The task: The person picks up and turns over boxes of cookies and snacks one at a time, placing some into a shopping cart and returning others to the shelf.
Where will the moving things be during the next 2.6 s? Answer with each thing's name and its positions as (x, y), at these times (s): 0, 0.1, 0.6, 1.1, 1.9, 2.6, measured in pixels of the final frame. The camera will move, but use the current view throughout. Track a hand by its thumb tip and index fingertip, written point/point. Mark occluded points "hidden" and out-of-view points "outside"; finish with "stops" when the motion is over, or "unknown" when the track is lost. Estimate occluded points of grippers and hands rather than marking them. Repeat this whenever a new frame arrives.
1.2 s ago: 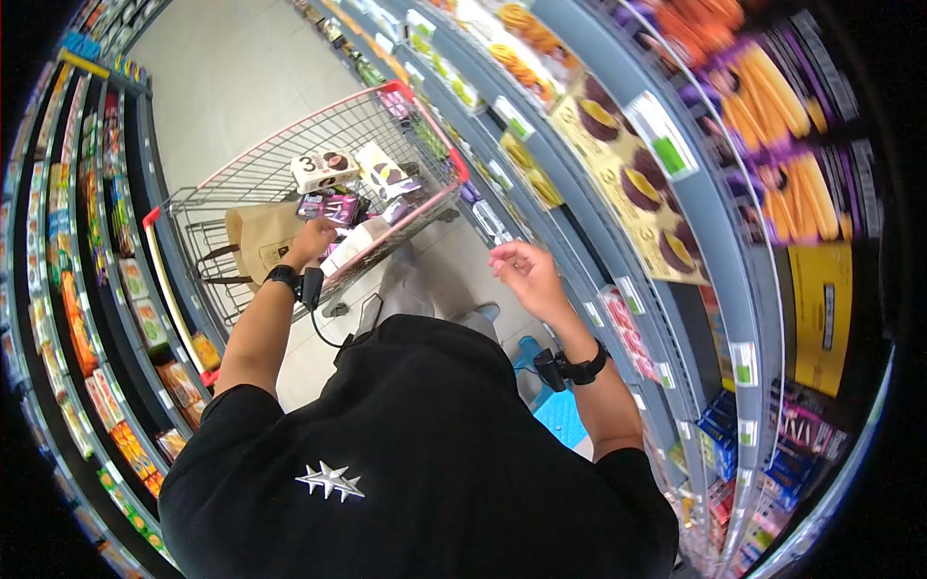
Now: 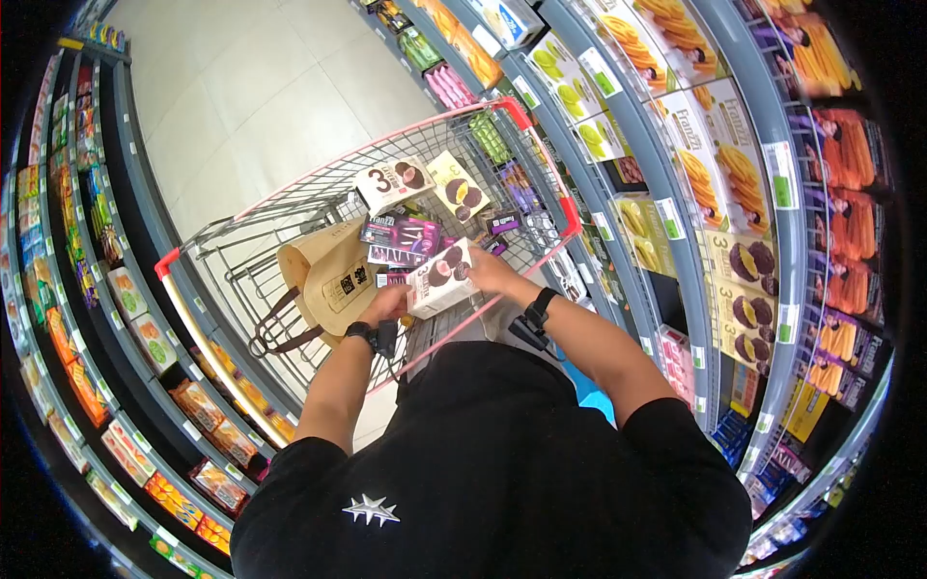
white 3 Layer cookie box with pink-filled chocolate picture: (442, 278) (442, 267) (546, 284) (637, 434) (665, 456) (653, 451)
left hand: (412, 288)/(417, 293) (407, 279)/(413, 286) (497, 282)/(489, 251) (625, 448)/(631, 423) (691, 442)/(705, 425) (680, 431)/(686, 413)
right hand: (463, 270)/(462, 253) (471, 261)/(471, 239) (592, 320)/(602, 290) (666, 433)/(676, 420) (663, 471)/(672, 445) (660, 465)/(659, 443)

